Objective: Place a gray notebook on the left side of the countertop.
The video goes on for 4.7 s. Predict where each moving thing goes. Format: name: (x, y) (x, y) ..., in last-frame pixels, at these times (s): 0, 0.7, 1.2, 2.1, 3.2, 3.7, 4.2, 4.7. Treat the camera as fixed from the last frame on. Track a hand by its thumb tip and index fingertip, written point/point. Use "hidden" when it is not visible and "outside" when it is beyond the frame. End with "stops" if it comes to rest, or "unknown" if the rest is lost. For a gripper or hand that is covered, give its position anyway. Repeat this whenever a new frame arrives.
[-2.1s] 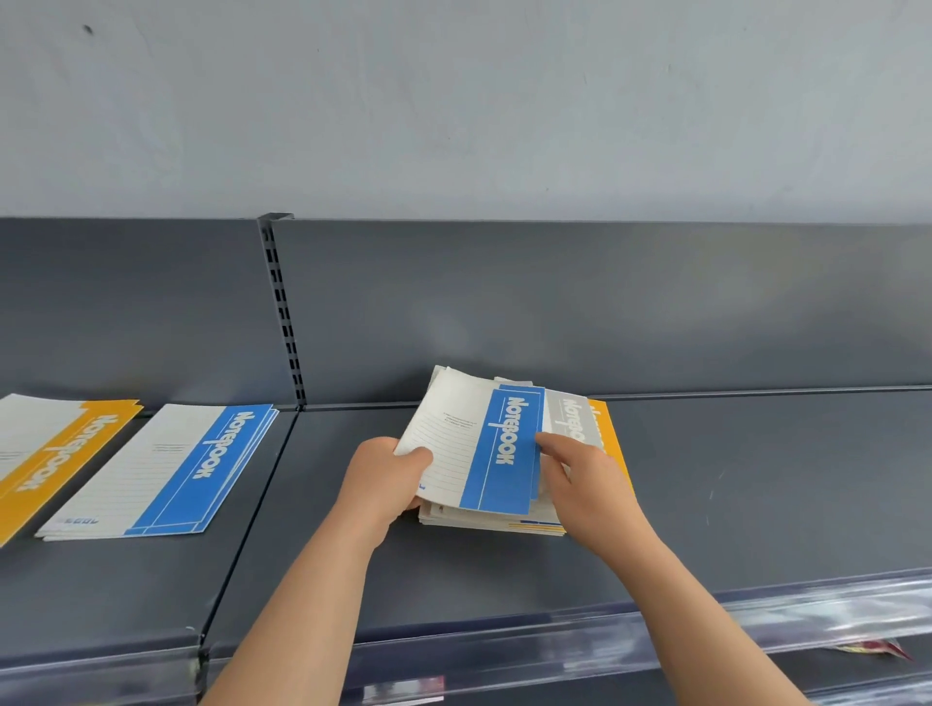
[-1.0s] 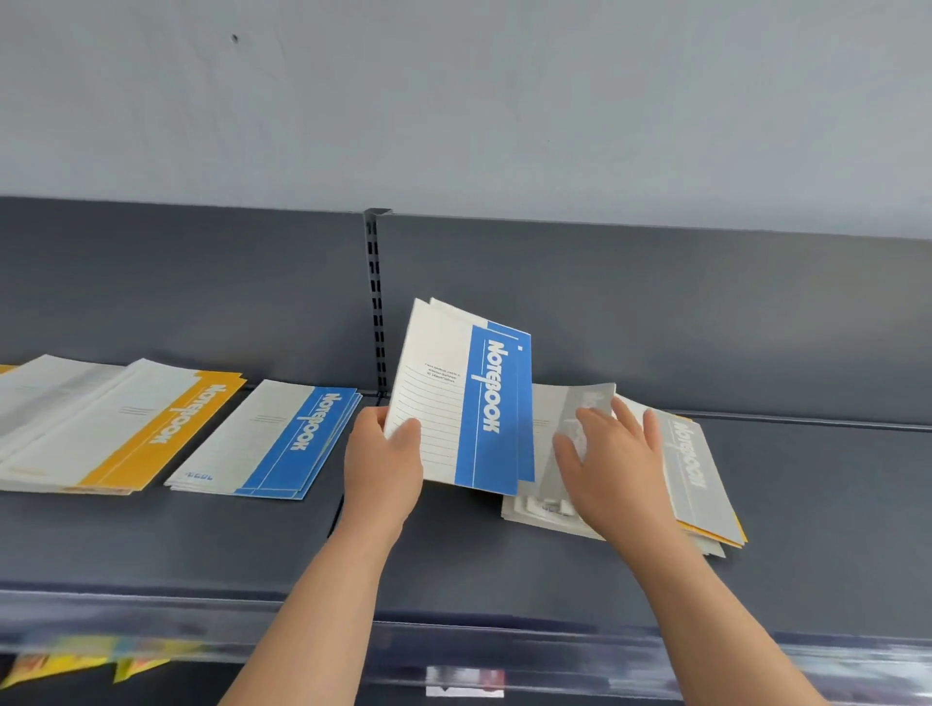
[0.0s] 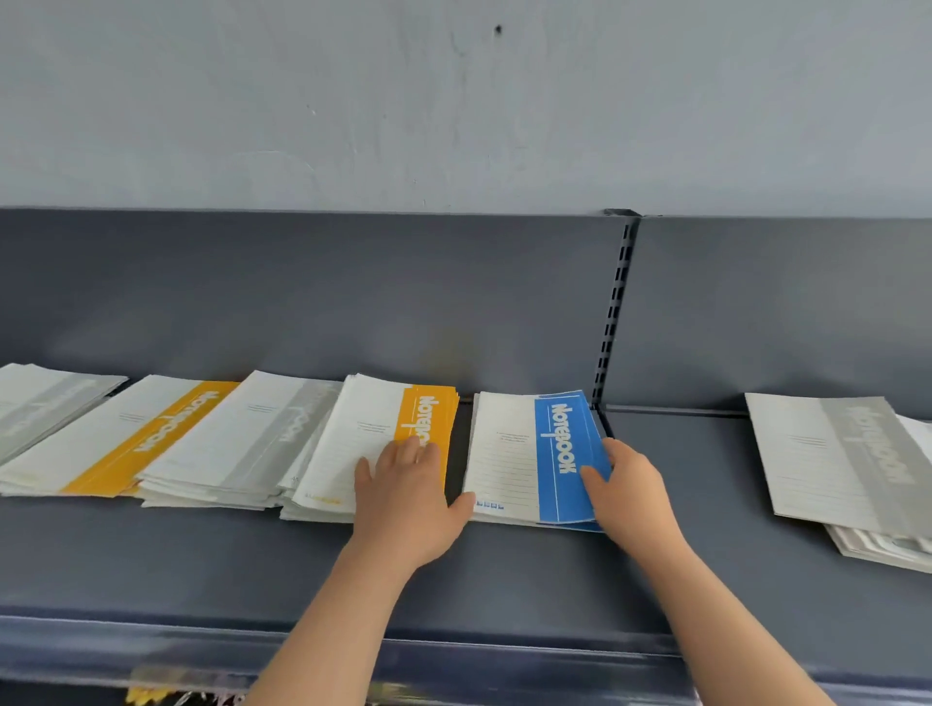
gray notebooks: (837, 459) (837, 459) (837, 459) (827, 452) (632, 424) (396, 433) (299, 417) (304, 444)
left hand: (470, 482)/(438, 439) (529, 427)/(511, 399) (770, 462)/(742, 449) (828, 452)/(823, 439) (629, 434)/(618, 414) (311, 459)/(331, 416) (179, 434)/(216, 393) (186, 440)/(198, 438)
right hand: (590, 463)/(591, 468) (628, 460)/(639, 435) (922, 470)/(918, 453) outside (747, 449)/(730, 427) (437, 450)/(430, 429) (303, 424)/(306, 405) (284, 433)/(310, 410)

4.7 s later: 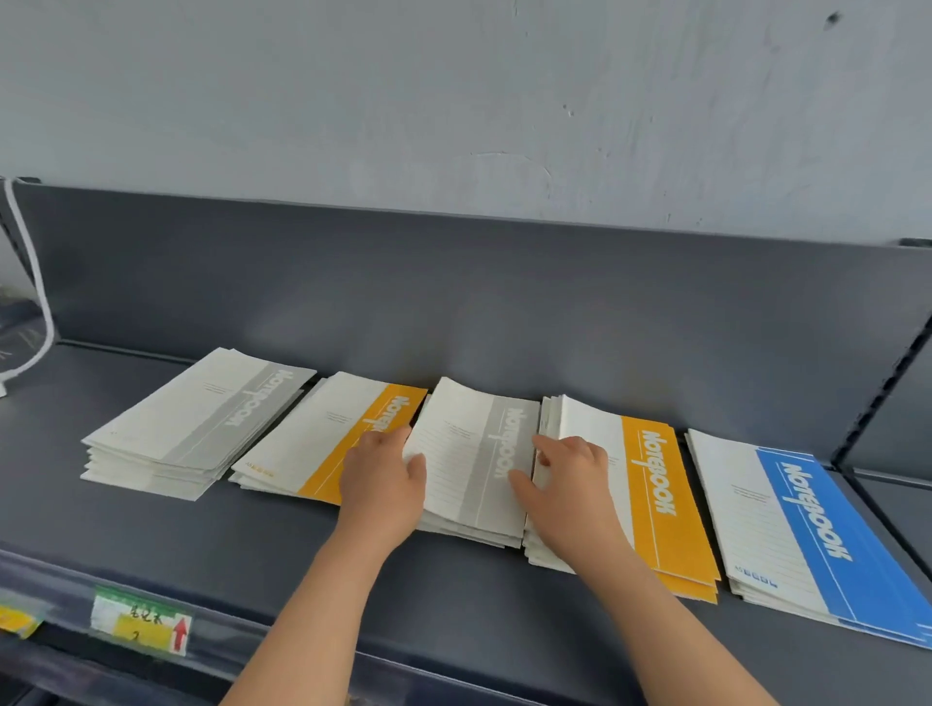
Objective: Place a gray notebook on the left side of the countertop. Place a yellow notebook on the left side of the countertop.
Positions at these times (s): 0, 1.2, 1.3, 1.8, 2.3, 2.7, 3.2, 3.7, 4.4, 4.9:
gray notebooks: (473, 459) (455, 431) stops
left hand: (413, 455)/(416, 452) (737, 499)/(723, 470) (821, 517)/(795, 479) outside outside outside outside outside outside outside/(930, 578)
right hand: (517, 463)/(532, 438) (875, 562)/(878, 510) outside outside outside outside outside outside outside outside

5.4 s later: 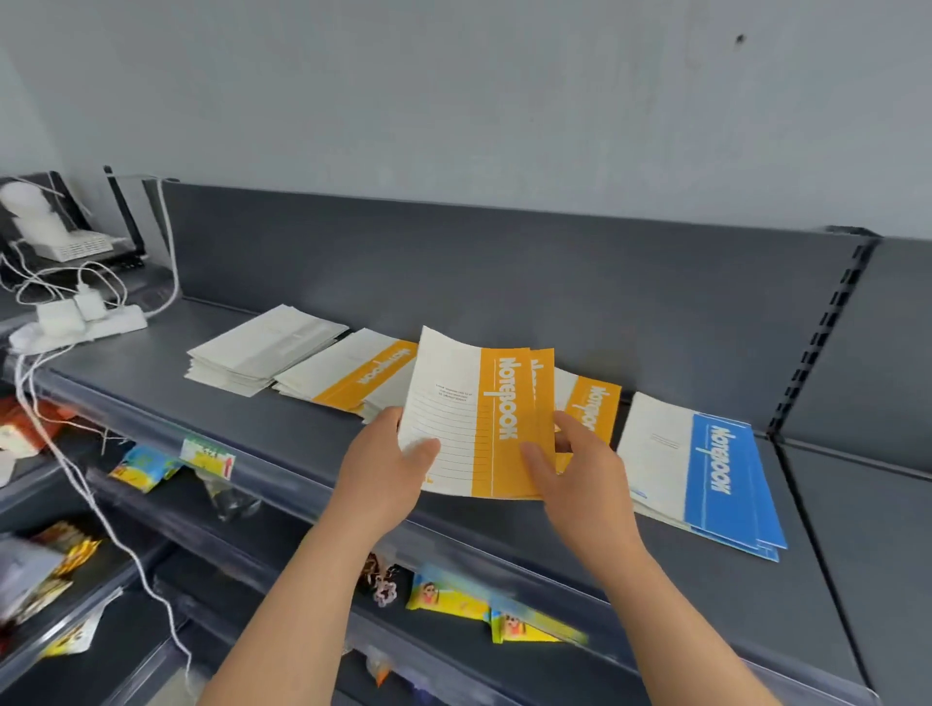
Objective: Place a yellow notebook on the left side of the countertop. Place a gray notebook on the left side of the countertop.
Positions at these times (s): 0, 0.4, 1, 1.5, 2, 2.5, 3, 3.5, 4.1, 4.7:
yellow notebooks: (476, 418) (398, 369) (349, 345) (351, 370) stops
left hand: (432, 430)/(430, 411) (357, 382)/(360, 364) (316, 344)/(323, 330) (320, 361)/(320, 348) (346, 342)/(350, 322) (487, 379)/(490, 365) (684, 428)/(678, 397) outside/(916, 479) outside outside
right hand: (527, 435)/(535, 415) (436, 379)/(442, 372) (371, 350)/(382, 353) (370, 370)/(390, 354) (407, 363)/(423, 349) (560, 411)/(575, 385) (794, 489)/(804, 467) outside outside outside

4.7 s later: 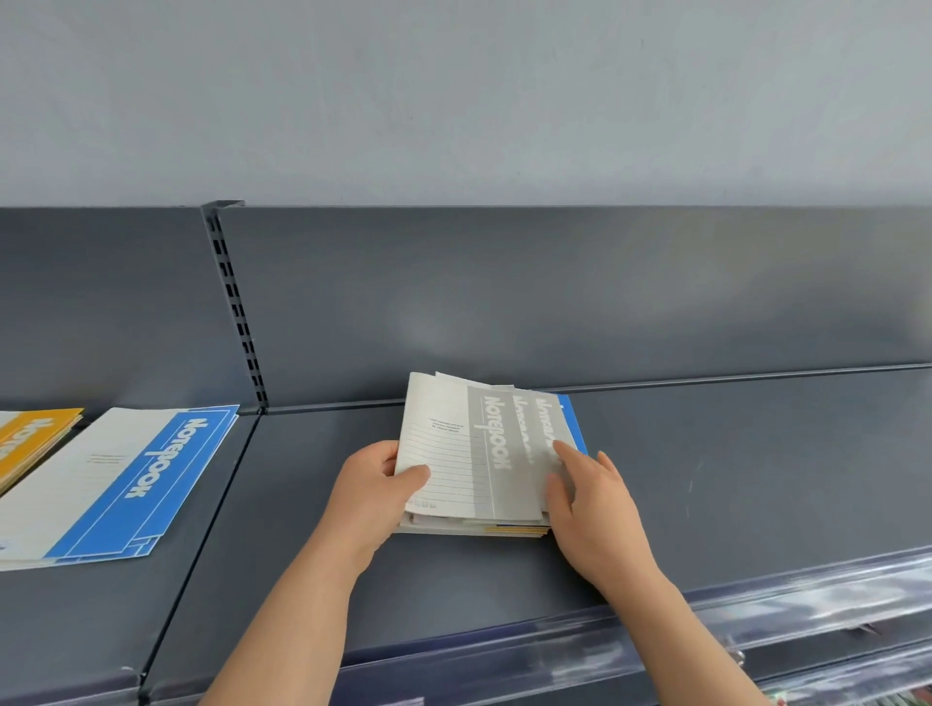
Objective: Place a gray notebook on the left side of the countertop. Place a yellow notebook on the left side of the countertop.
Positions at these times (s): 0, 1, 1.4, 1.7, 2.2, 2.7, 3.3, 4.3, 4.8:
gray notebooks: (473, 448) (450, 445) (441, 442) (360, 411) (37, 453) outside outside outside outside
left hand: (421, 473)/(437, 455) (392, 487)/(399, 461) (383, 493)/(397, 442) (298, 473)/(297, 417) outside outside outside outside (206, 473)/(228, 445)
right hand: (564, 477)/(557, 462) (550, 471)/(534, 449) (525, 455)/(514, 465) (413, 443)/(422, 412) (58, 466)/(61, 443) outside outside outside/(2, 484) (316, 501)/(340, 471)

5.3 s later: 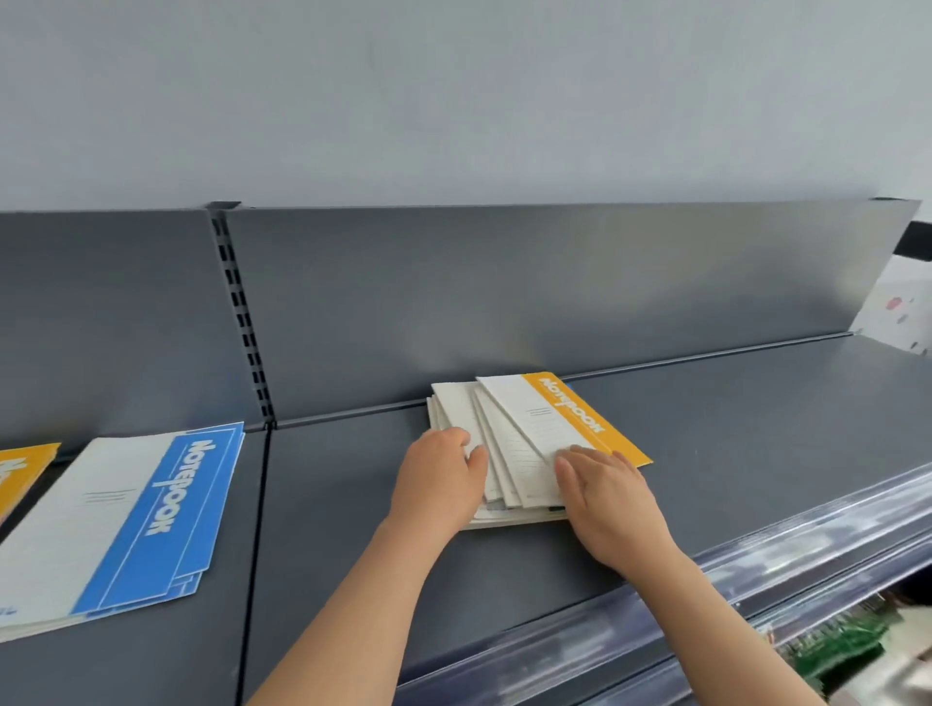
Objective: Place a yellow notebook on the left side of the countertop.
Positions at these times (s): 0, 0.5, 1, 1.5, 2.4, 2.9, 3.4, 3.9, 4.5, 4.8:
yellow notebook: (561, 419) (513, 434) (490, 443) (476, 442) (458, 451) (346, 417) outside outside outside outside
single gray notebook: hidden hidden (548, 435) (529, 449) (508, 456) (417, 417) (135, 453) outside outside outside
left hand: (475, 443)/(466, 473) (501, 439)/(483, 456) (451, 462)/(445, 446) (438, 469)/(430, 450) (423, 486)/(422, 464) (314, 473)/(300, 431) outside outside outside outside
right hand: (565, 456)/(567, 492) (569, 468)/(563, 477) (573, 470)/(571, 485) (573, 468)/(559, 473) (563, 471)/(546, 478) (444, 432)/(447, 416) (56, 479)/(61, 457) outside outside outside

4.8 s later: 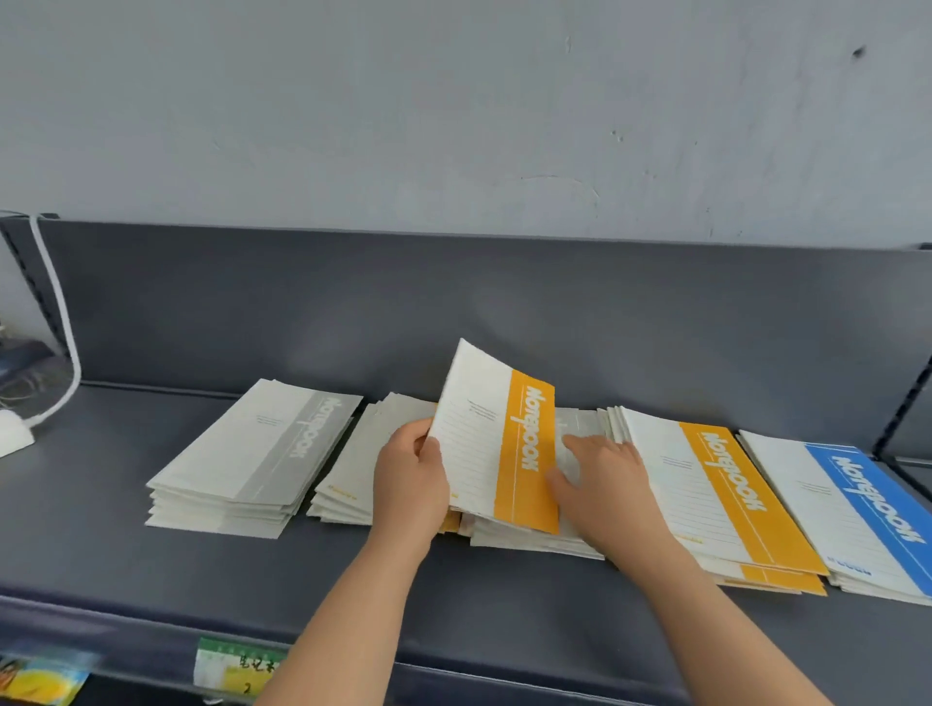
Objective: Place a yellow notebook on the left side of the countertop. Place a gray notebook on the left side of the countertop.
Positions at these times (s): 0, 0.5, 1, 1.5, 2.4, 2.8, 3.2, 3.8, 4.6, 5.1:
yellow notebook: (495, 437) (380, 444) (409, 459) (391, 449) stops
gray notebooks: outside outside outside outside outside outside outside outside outside (689, 503)
left hand: (425, 433)/(446, 416) (303, 441)/(338, 439) (337, 449)/(354, 449) (461, 420)/(463, 413) outside outside outside outside outside (823, 582)/(849, 529)
right hand: (554, 458)/(559, 447) (437, 449)/(450, 432) (462, 448)/(466, 424) (547, 446)/(553, 417) outside outside outside outside outside (922, 559)/(887, 519)

